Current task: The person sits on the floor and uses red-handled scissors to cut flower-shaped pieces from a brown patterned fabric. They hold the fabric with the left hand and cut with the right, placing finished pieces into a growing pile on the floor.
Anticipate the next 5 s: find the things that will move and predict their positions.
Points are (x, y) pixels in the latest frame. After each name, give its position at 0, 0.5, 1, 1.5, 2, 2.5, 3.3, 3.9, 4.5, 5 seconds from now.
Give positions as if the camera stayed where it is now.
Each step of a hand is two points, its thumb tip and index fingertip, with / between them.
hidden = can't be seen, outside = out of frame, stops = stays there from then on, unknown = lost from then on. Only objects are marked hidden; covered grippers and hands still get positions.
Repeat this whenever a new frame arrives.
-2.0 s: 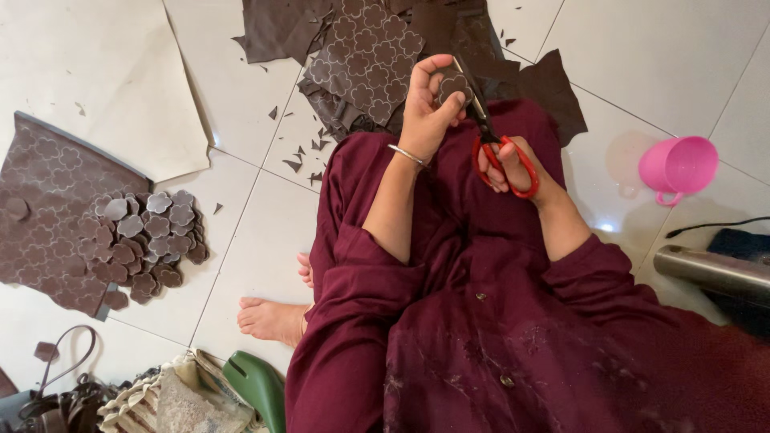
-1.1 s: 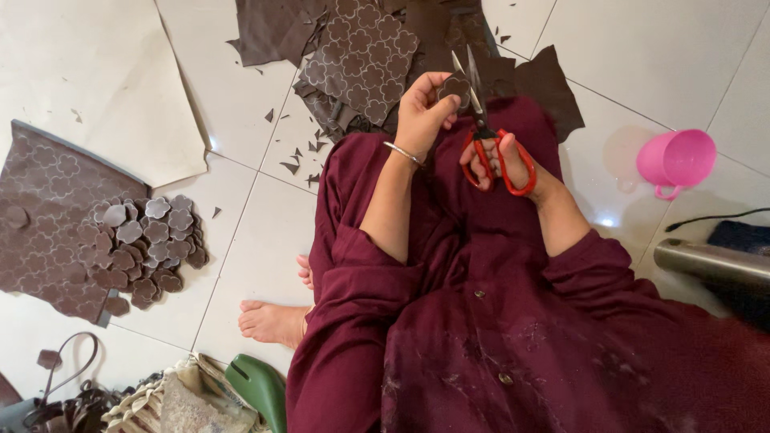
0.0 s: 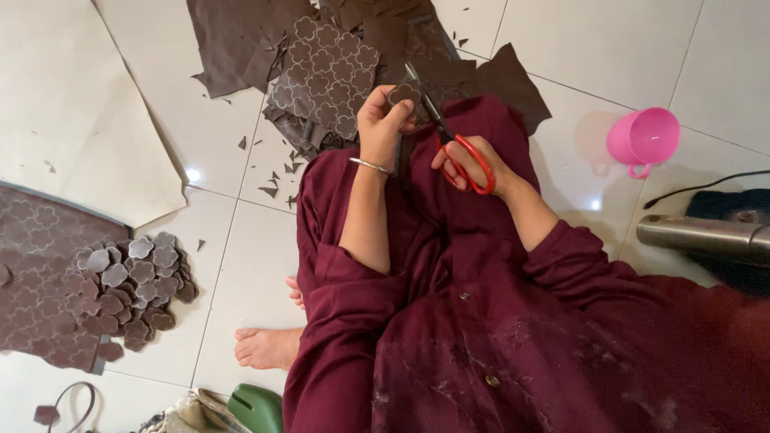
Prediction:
red-handled scissors: (444, 132) (408, 137) (412, 124) (416, 122) (431, 103) (429, 97) (439, 97) (441, 95) (447, 95) (491, 97)
brown flower-shaped fabric piece: (404, 99) (365, 95) (351, 95) (359, 88) (377, 66) (392, 63) (402, 69) (403, 68) (408, 66) (452, 60)
left hand: (405, 100)/(403, 94) (371, 100)/(369, 92) (356, 99)/(355, 90) (367, 88)/(365, 87) (385, 68)/(380, 69) (401, 60)/(392, 68) (413, 69)/(405, 63) (412, 65)/(406, 61) (418, 62)/(410, 59) (461, 58)/(451, 53)
right hand: (444, 144)/(437, 169) (399, 163)/(405, 165) (401, 152)/(421, 148) (406, 146)/(412, 137) (422, 122)/(421, 121) (420, 115)/(420, 118) (433, 115)/(432, 121) (436, 120)/(436, 122) (443, 120)/(438, 119) (503, 122)/(468, 123)

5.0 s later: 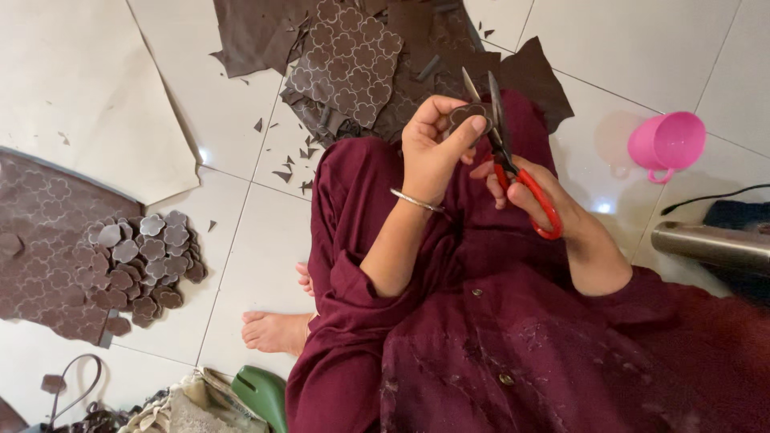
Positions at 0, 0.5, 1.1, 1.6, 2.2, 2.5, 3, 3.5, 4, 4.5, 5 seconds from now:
red-handled scissors: (504, 159) (519, 173) (525, 177) (526, 191) (514, 168) (495, 159) (509, 146) (519, 135) (511, 134) (504, 142) (497, 150)
brown flower-shaped fabric piece: (469, 119) (485, 136) (488, 139) (476, 151) (449, 127) (435, 115) (437, 98) (456, 107) (461, 105) (458, 110) (457, 110)
left hand: (478, 119)/(469, 112) (493, 138)/(485, 129) (497, 141)/(489, 131) (487, 151)/(478, 143) (447, 123)/(450, 121) (431, 116)/(431, 113) (425, 105)/(427, 99) (450, 96)/(453, 94) (470, 101)/(468, 82) (467, 109)/(464, 95) (464, 108)/(459, 97)
right hand: (514, 190)/(479, 178) (541, 212)/(494, 196) (551, 216)/(510, 209) (546, 220)/(523, 225) (506, 194)/(506, 200) (490, 176)/(490, 192) (515, 156)/(503, 181) (524, 146)/(505, 168) (515, 148)/(500, 166) (498, 165)/(490, 169) (493, 171)/(483, 171)

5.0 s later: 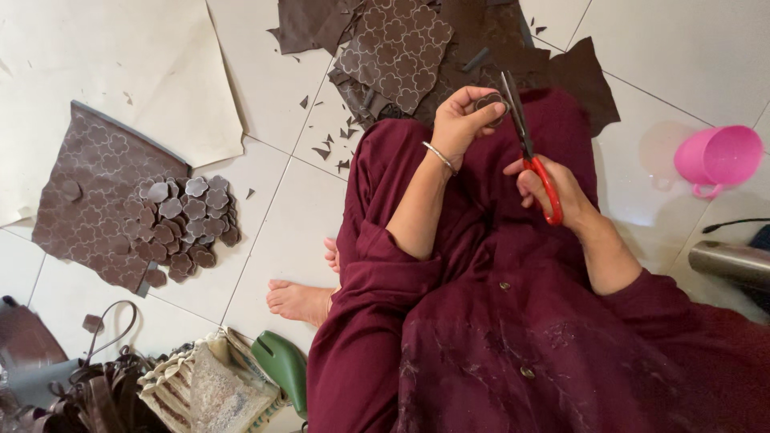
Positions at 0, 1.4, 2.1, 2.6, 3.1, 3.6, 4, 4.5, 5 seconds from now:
red-handled scissors: (528, 150) (528, 148) (539, 139) (567, 126) (553, 127) stops
brown flower-shaped fabric piece: (491, 107) (494, 108) (503, 102) (216, 147) hidden hidden hidden hidden hidden
left hand: (498, 105)/(495, 94) (508, 101)/(501, 91) (516, 86)/(509, 75) (212, 134)/(192, 126) (332, 94)/(296, 60) (437, 128)/(425, 80) (430, 119)/(420, 83) (423, 109)/(413, 78) (428, 86)/(421, 86)
right hand: (522, 171)/(511, 172) (526, 166)/(513, 171) (551, 153)/(528, 174) (593, 125)/(547, 152) (558, 132)/(532, 156) (548, 139)/(529, 159) stops

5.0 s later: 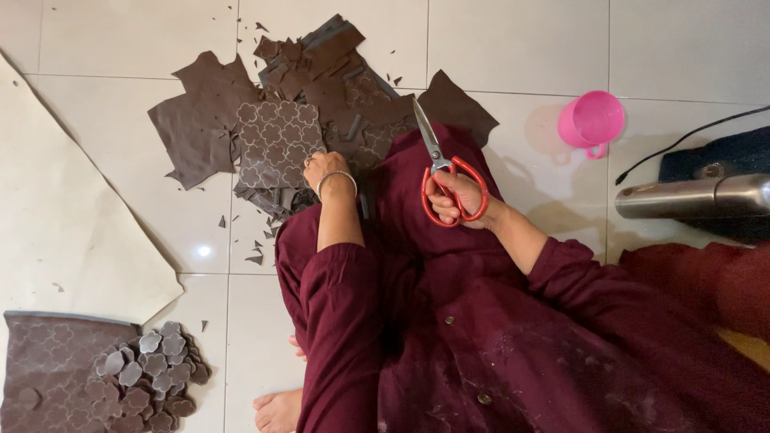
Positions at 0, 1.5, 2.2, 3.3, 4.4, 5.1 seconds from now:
brown flower-shaped fabric piece: hidden hidden hidden hidden (420, 173) (398, 156)
small brown flower-patterned fabric sheet: (280, 144) (305, 144) (313, 142) stops
left hand: (332, 159)/(327, 160) (360, 139)/(357, 120) (347, 169)/(326, 139) (370, 159)/(375, 156) (418, 179)/(414, 177) (403, 161)/(393, 146)

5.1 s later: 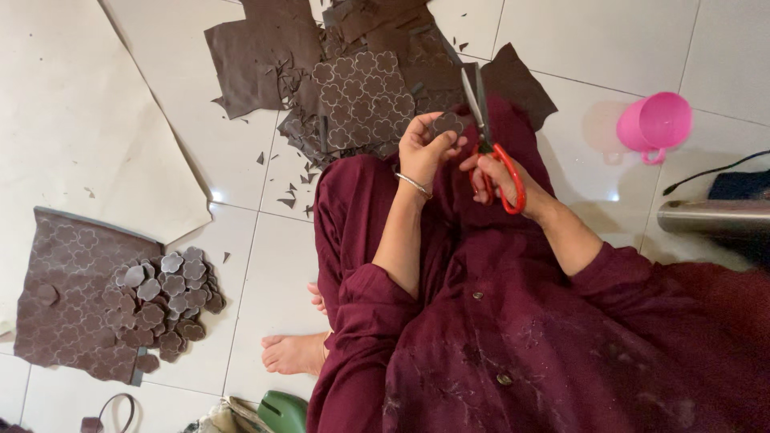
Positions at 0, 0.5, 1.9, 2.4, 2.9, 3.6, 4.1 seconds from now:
red-handled scissors: (487, 143) (473, 158) (486, 166) stops
right hand: (483, 158)/(465, 170) (466, 185)/(467, 177) (482, 198)/(471, 182) (488, 194)/(468, 184) (500, 195)/(473, 188) (509, 190)/(493, 192) (510, 190)/(481, 196)

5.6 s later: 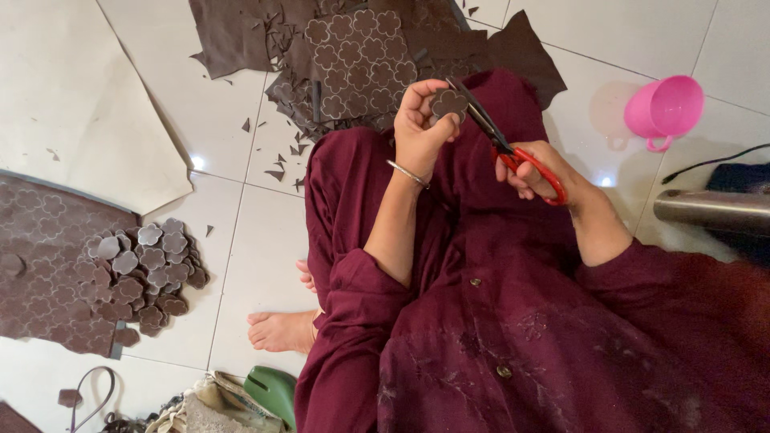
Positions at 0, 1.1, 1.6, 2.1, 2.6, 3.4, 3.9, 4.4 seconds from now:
red-handled scissors: (502, 144) (492, 149) (495, 149) (501, 149) (496, 149) (485, 150) (483, 148) (498, 137)
right hand: (526, 170)/(505, 180) (511, 174)/(491, 182) (519, 176)/(497, 186) (520, 177)/(505, 184) (524, 170)/(499, 184) (507, 167)/(482, 187) (505, 168)/(486, 188) (510, 159)/(482, 164)

